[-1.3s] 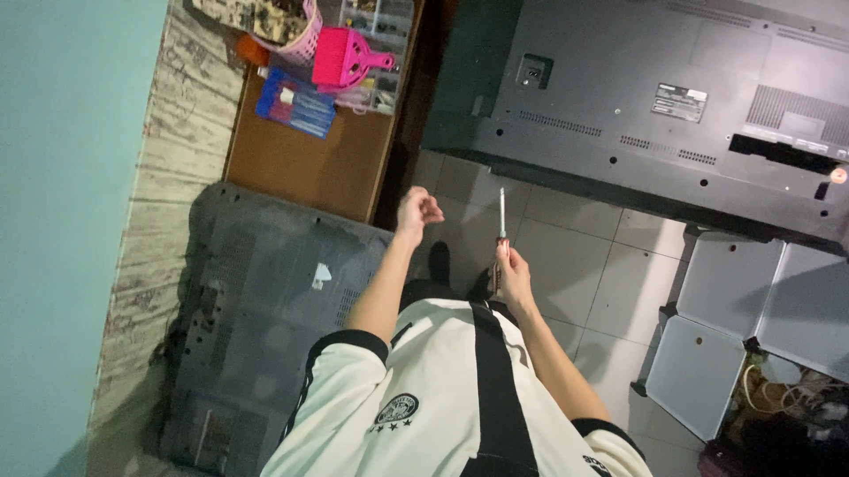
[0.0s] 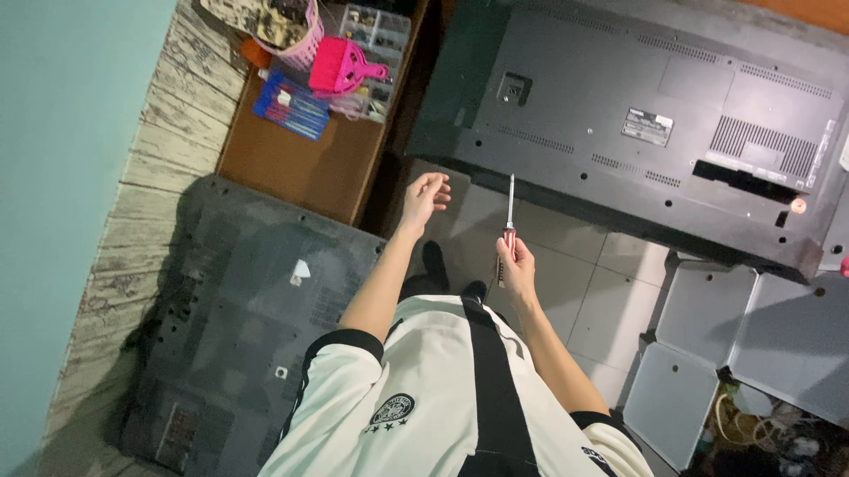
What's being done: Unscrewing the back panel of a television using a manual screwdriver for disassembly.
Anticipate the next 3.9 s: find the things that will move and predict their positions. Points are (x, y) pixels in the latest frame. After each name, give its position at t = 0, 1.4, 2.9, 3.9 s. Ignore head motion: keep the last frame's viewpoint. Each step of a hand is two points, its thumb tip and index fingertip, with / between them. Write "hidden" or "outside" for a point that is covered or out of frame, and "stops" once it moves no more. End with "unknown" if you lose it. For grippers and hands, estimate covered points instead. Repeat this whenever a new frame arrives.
red-handled screwdriver: (509, 235) (469, 145) (515, 215) (512, 305)
left hand: (439, 177)/(445, 179) (402, 125)/(410, 129) (448, 191)/(455, 193) (451, 267)/(459, 269)
right hand: (499, 241)/(496, 246) (451, 152)/(452, 159) (498, 221)/(500, 230) (498, 310)/(497, 316)

